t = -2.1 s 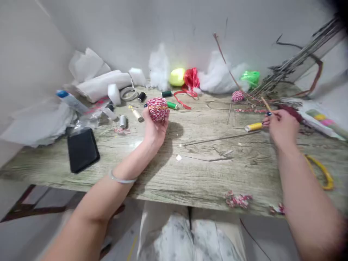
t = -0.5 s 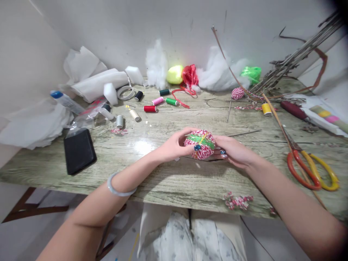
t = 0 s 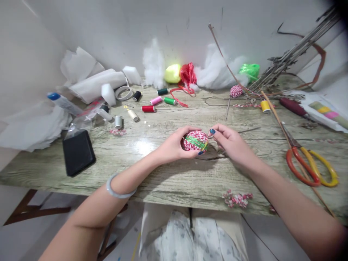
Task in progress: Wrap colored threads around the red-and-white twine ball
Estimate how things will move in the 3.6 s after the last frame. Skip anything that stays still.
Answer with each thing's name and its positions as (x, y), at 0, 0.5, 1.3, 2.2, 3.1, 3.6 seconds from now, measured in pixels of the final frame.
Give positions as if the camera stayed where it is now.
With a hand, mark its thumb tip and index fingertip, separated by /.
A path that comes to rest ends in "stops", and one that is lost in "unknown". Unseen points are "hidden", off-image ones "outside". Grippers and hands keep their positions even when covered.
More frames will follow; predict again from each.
large red-and-white twine ball: (195, 142) (192, 134) (192, 129) (200, 148) (195, 137) (193, 132)
yellow thread spool: (265, 106) (259, 106) (250, 105) (247, 112) (225, 132) (220, 140)
left hand: (199, 153)/(201, 132) (199, 145)/(194, 124) (193, 132)/(189, 120) (200, 158)/(201, 138) (202, 146)/(198, 127) (194, 131)/(192, 125)
right hand: (210, 131)/(210, 136) (209, 139)/(205, 141) (201, 148)/(197, 151) (212, 130)/(216, 139) (206, 149)/(203, 152) (201, 151)/(199, 155)

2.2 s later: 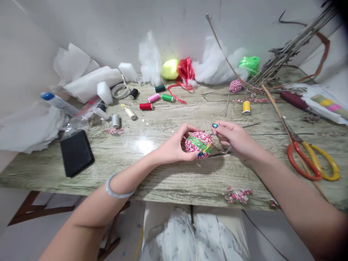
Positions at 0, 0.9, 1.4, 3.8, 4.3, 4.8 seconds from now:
large red-and-white twine ball: (198, 145) (194, 134) (192, 130) (168, 112) (189, 125) (185, 121)
yellow thread spool: (246, 107) (223, 129) (219, 136) hidden (282, 142) (282, 142)
left hand: (198, 156)/(199, 135) (200, 143)/(196, 124) (192, 128)/(190, 122) (166, 109)/(165, 109) (192, 133)/(187, 114) (182, 119)/(184, 114)
right hand: (211, 127)/(215, 136) (204, 146)/(202, 150) (200, 148)/(198, 153) unknown

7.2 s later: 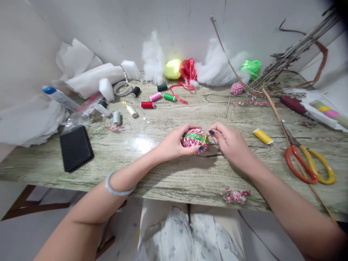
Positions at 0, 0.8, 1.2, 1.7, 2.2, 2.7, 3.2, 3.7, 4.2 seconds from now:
large red-and-white twine ball: (195, 141) (193, 129) (193, 131) (197, 146) (193, 133) (192, 128) (191, 128) (192, 135) (196, 144)
yellow thread spool: (263, 136) (235, 139) (230, 134) (225, 129) (219, 123) (197, 111) (185, 107) (185, 110) (192, 116)
left hand: (199, 150)/(200, 131) (195, 130)/(191, 120) (190, 125)/(194, 128) (199, 154)/(203, 130) (201, 146)/(196, 121) (198, 145)/(194, 116) (195, 143)/(193, 115) (195, 142)/(199, 120) (199, 158)/(204, 135)
right hand: (211, 132)/(211, 138) (200, 147)/(197, 151) (207, 139)/(201, 141) (213, 130)/(211, 135) (204, 141)/(200, 146) (206, 142)/(199, 146) (207, 141)/(198, 145) (210, 139)/(205, 145) (209, 132)/(209, 139)

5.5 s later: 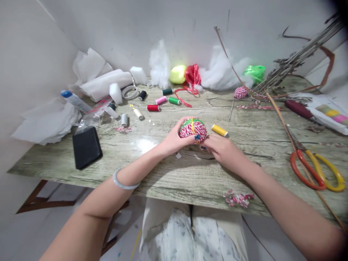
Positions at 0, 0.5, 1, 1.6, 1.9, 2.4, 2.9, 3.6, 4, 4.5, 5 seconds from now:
large red-and-white twine ball: (193, 131) (179, 118) (149, 110) (142, 104) (144, 105) (193, 129) (190, 126) (202, 146) (201, 145) (197, 136) (193, 131)
yellow thread spool: (220, 130) (223, 123) (272, 133) (289, 143) stops
left hand: (199, 139)/(196, 121) (178, 116)/(181, 114) (146, 102)/(152, 108) (142, 98)/(145, 105) (140, 96)/(143, 102) (200, 138)/(194, 118) (199, 135)/(188, 115) (202, 160)/(207, 136) (205, 160)/(208, 131) (206, 158)/(200, 125) (198, 132)/(194, 122)
right hand: (208, 145)/(199, 149) (223, 135)/(216, 137) (279, 111)/(277, 111) (265, 125)/(268, 118) (269, 122)/(269, 109) (211, 138)/(213, 113) (204, 140)/(199, 140) (211, 133)/(214, 140) (215, 132)/(214, 138) (210, 143)/(207, 148) (206, 147)/(201, 152)

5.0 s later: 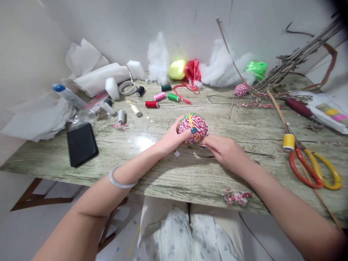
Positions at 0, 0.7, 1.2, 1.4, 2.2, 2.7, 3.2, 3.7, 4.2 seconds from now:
large red-and-white twine ball: (192, 128) (202, 149) (197, 138) (196, 134) (195, 128) (202, 148) (200, 149) (193, 137) (194, 137)
yellow thread spool: (289, 141) (282, 145) (267, 144) (259, 144) (241, 147) hidden hidden hidden (259, 106)
left hand: (197, 130)/(193, 119) (202, 164)/(205, 140) (205, 157)/(200, 126) (203, 149)/(198, 123) (195, 129)/(194, 121) (198, 162)/(207, 138) (199, 161)/(205, 140) (194, 148)/(194, 130) (194, 149)/(195, 128)
right hand: (205, 145)/(200, 150) (211, 135)/(213, 143) (212, 136)/(212, 142) (209, 140)/(207, 145) (207, 145)/(200, 149) (209, 141)/(203, 143) (218, 130)/(211, 133) (236, 120)/(230, 122) (277, 107)/(268, 108)

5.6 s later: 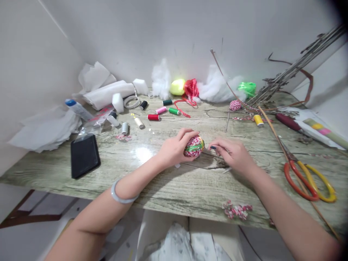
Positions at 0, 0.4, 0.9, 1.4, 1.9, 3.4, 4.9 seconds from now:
large red-and-white twine ball: (194, 146) (193, 140) (193, 141) (199, 154) (199, 157) (198, 158) (191, 142)
yellow thread spool: (258, 120) (254, 124) (252, 124) (245, 129) (243, 131) (243, 131) hidden
left hand: (196, 156)/(198, 134) (199, 151)/(195, 130) (199, 149)/(194, 131) (198, 162)/(202, 144) (198, 166)/(202, 148) (198, 170)/(203, 150) (197, 146)/(191, 134)
right hand: (215, 146)/(209, 151) (207, 154)/(202, 158) (206, 156)/(200, 160) (211, 150)/(203, 153) (209, 149)/(205, 153) (208, 148)/(206, 154) (202, 156)/(198, 156)

